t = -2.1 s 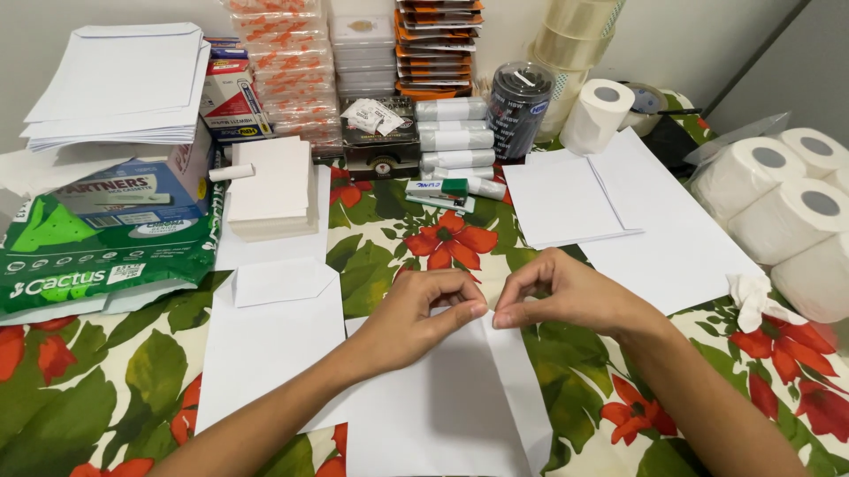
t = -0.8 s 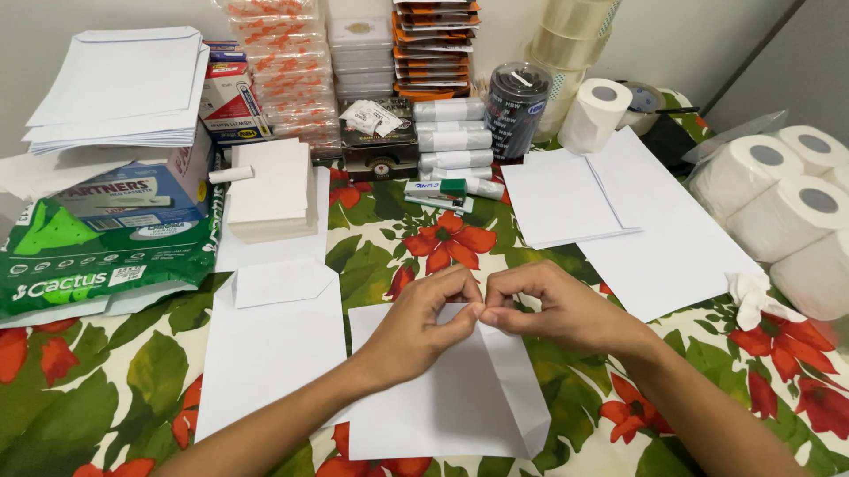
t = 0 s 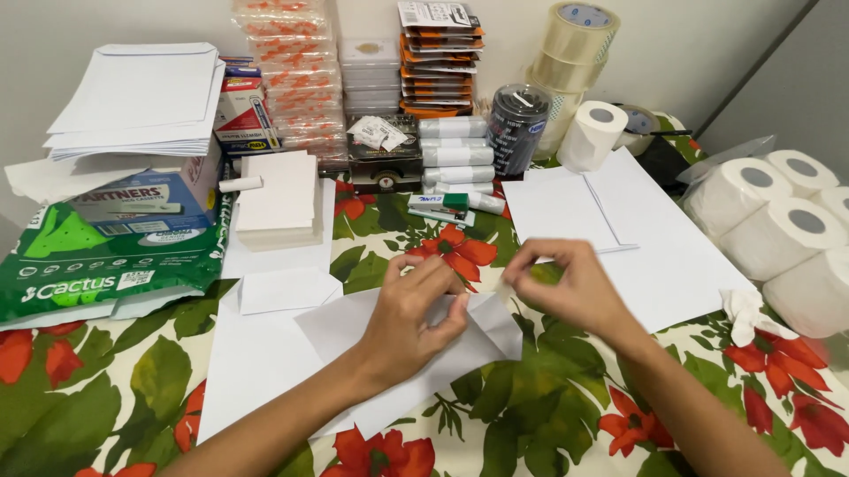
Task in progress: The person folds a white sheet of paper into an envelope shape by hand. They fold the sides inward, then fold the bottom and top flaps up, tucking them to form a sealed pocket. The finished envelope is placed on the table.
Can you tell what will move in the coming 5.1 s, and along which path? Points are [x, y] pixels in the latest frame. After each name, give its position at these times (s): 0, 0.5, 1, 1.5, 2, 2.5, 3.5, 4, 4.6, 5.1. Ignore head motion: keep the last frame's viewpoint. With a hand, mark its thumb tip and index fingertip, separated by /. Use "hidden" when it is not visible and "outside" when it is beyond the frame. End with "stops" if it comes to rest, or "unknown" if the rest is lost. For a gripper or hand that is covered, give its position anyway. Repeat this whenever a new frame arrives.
white paper envelope: [409, 355] [441, 358] [464, 377] [488, 390] [494, 398] [487, 403] [485, 409] stops
left hand: [466, 299]/[460, 304] [473, 305]/[470, 301] [464, 310]/[470, 309] [470, 317]/[487, 316] [477, 327]/[483, 326] [466, 329]/[482, 330] [479, 347]/[490, 349] [486, 341]/[491, 318] [456, 356]/[467, 358] [463, 343]/[469, 358]
right hand: [512, 282]/[505, 279] [483, 312]/[483, 306] [498, 315]/[498, 312] [518, 325]/[527, 330] [527, 343]/[541, 351] [523, 347]/[534, 355] [521, 354]/[532, 359] [526, 350]/[540, 359] [526, 352]/[540, 361] [529, 353]/[544, 366]

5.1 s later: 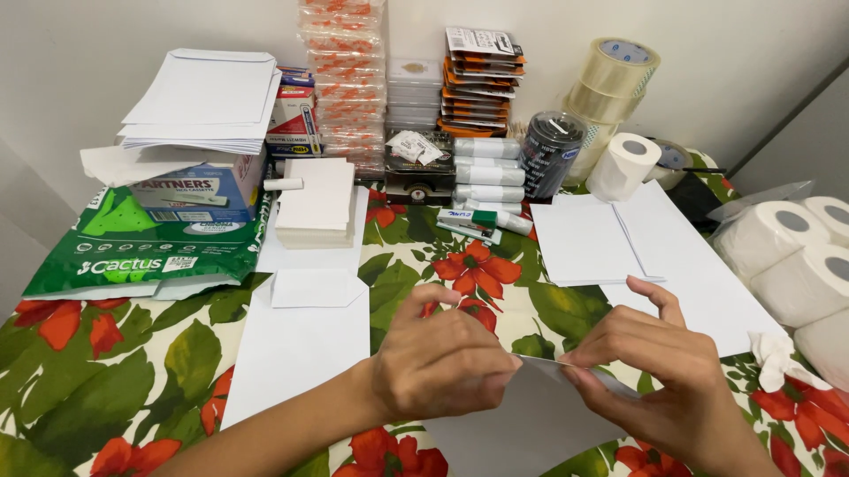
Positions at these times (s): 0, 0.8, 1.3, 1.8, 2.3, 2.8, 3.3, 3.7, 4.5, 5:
white paper envelope: [517, 417] [507, 396] [512, 398] [513, 402] [526, 364] [528, 309] [524, 354] [532, 349] [539, 409] [516, 404]
left hand: [504, 348]/[510, 363] [529, 341]/[509, 342] [518, 323]/[501, 341] [510, 315]/[492, 332] [508, 313]/[516, 277] [485, 285]/[486, 284] [491, 298]/[492, 297] [560, 379]/[549, 280] [509, 322]/[509, 297] [485, 315]/[487, 298]
right hand: [565, 367]/[580, 381] [527, 342]/[526, 345] [554, 303]/[541, 312] [536, 324]/[536, 327] [569, 282]/[565, 285] [614, 242]/[610, 240] [602, 293]/[582, 273] [586, 266]/[590, 236] [548, 320]/[542, 307] [530, 325]/[521, 324]

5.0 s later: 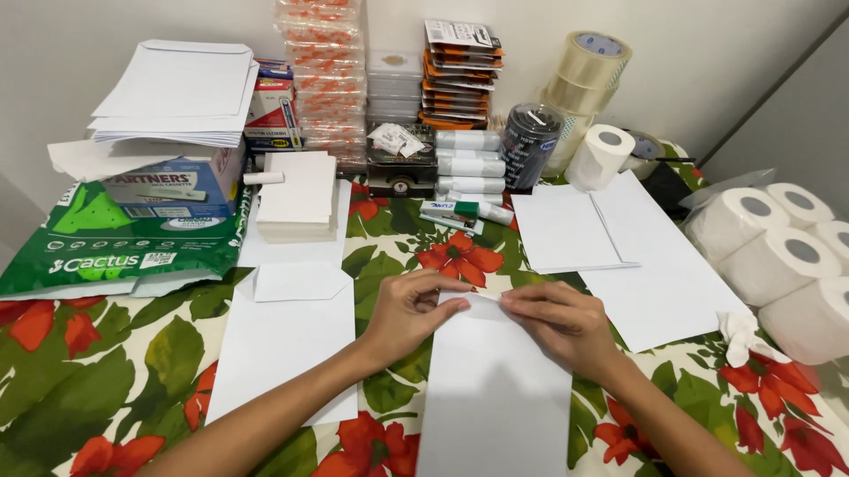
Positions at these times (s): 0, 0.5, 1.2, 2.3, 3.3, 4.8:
white paper envelope: [499, 387] [459, 379] [489, 386] [493, 381] [501, 338] [468, 350]
left hand: [468, 302]/[469, 285] [451, 294]/[462, 278] [483, 310]/[503, 312] [499, 317]/[514, 302] [459, 253]/[465, 263] [426, 284]/[422, 291]
right hand: [511, 310]/[503, 309] [528, 328]/[524, 323] [531, 312]/[525, 270] [530, 302]/[526, 297] [554, 273]/[560, 292] [506, 297]/[510, 295]

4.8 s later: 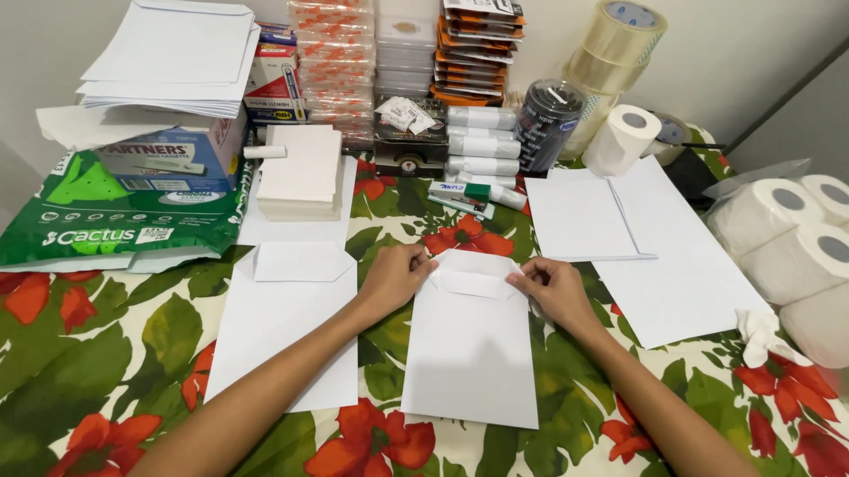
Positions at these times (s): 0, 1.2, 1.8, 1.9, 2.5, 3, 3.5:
white paper envelope: [472, 338] [464, 335] [463, 335] [463, 335] [471, 333] [474, 336] [449, 331]
left hand: [431, 269]/[426, 275] [478, 329]/[454, 270] [468, 343]/[459, 277] [467, 344]/[451, 270] [463, 350]/[442, 274] [437, 320]/[435, 272] [417, 264]/[411, 268]
right hand: [514, 285]/[518, 283] [464, 314]/[465, 272] [468, 323]/[461, 277] [469, 324]/[469, 276] [458, 320]/[472, 266] [508, 295]/[513, 264] [513, 271]/[518, 269]

